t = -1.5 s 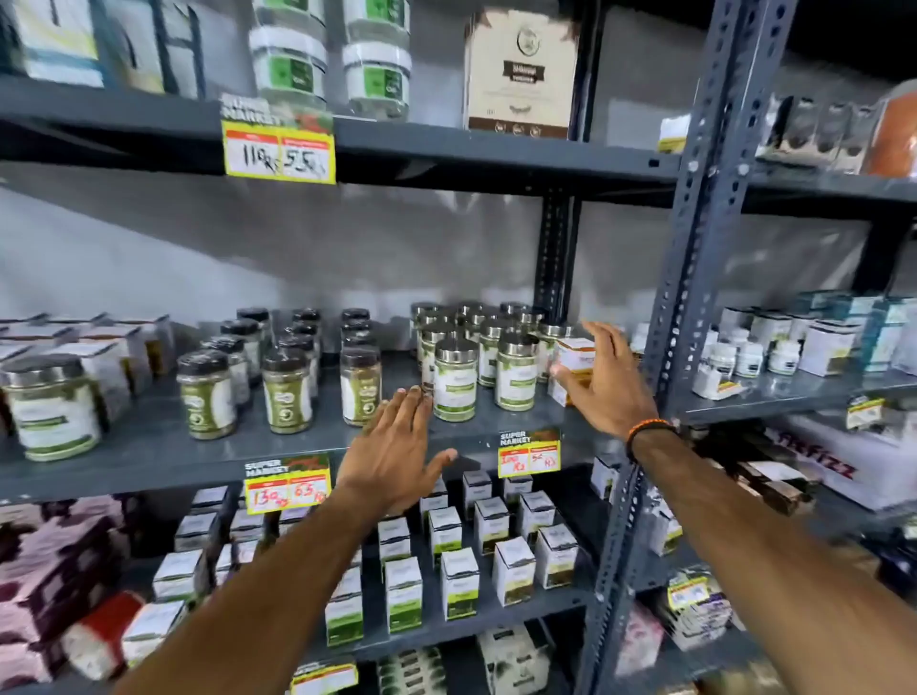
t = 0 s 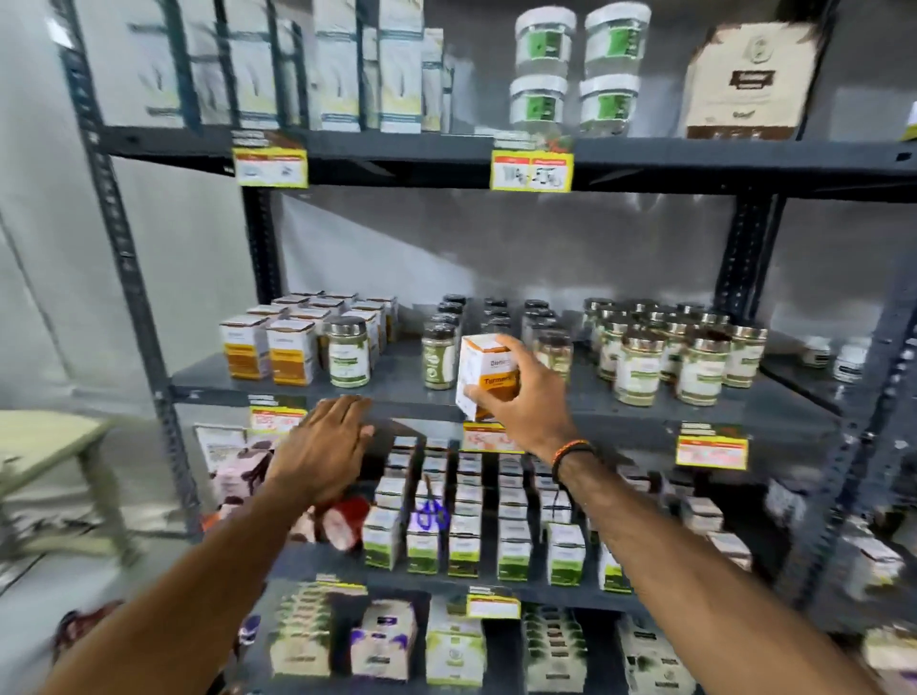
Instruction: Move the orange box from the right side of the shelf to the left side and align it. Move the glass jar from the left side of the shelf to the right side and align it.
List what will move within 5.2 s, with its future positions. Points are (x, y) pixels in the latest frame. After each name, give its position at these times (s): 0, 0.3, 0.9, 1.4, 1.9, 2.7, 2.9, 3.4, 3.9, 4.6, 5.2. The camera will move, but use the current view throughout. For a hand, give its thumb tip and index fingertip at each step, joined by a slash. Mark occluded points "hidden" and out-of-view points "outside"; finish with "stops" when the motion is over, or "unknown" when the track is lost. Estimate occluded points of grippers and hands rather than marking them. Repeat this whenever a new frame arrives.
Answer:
orange and white turmeric box: (487, 378) (389, 364) (387, 354) (388, 363) stops
glass jar with silver lid and white-green label: (348, 353) (348, 353) (348, 353) (348, 353) (345, 350) (535, 318) (693, 330) (823, 373) (783, 380) (776, 373) (777, 369)
left hand: (368, 429)/(363, 402) (237, 412)/(229, 393) (225, 394)/(215, 381) (227, 392)/(219, 378) (228, 391)/(223, 376) (389, 374)/(376, 347) (543, 396)/(524, 367) (639, 412)/(617, 387) (629, 417)/(606, 394) stops
right hand: (467, 386)/(496, 335) (362, 373)/(399, 330) (353, 365)/(401, 324) (324, 329)/(351, 291) (327, 335)/(357, 320) (525, 291)/(545, 271) (685, 299)/(698, 278) (815, 355)/(840, 331) (761, 376)/(823, 345) (744, 404)/(777, 393) (746, 402)/(766, 392)

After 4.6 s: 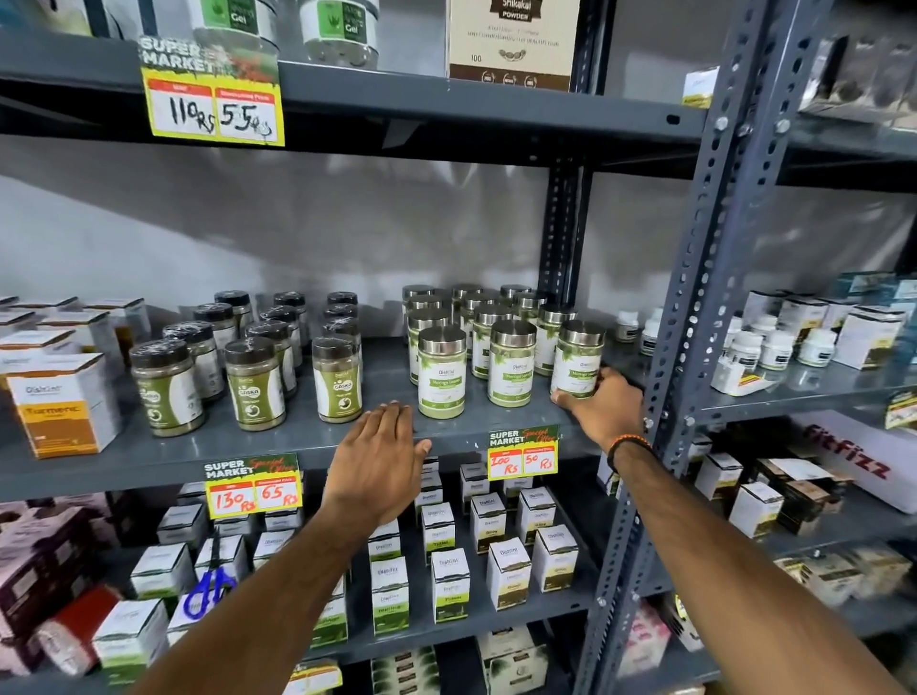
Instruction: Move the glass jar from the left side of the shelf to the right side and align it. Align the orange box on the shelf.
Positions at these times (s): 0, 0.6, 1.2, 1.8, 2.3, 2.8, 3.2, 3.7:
orange and white turmeric box: (64, 406) (64, 406) (64, 406) (64, 406) (62, 402) (16, 400) outside outside
left hand: (421, 440)/(399, 413) (423, 439)/(402, 410) (303, 501)/(298, 451) outside outside outside outside outside
right hand: (550, 398)/(582, 380) (552, 396)/(572, 381) (488, 409)/(516, 376) (15, 460)/(83, 417) (25, 441)/(85, 407) outside/(32, 412) outside/(31, 410) outside/(12, 422)

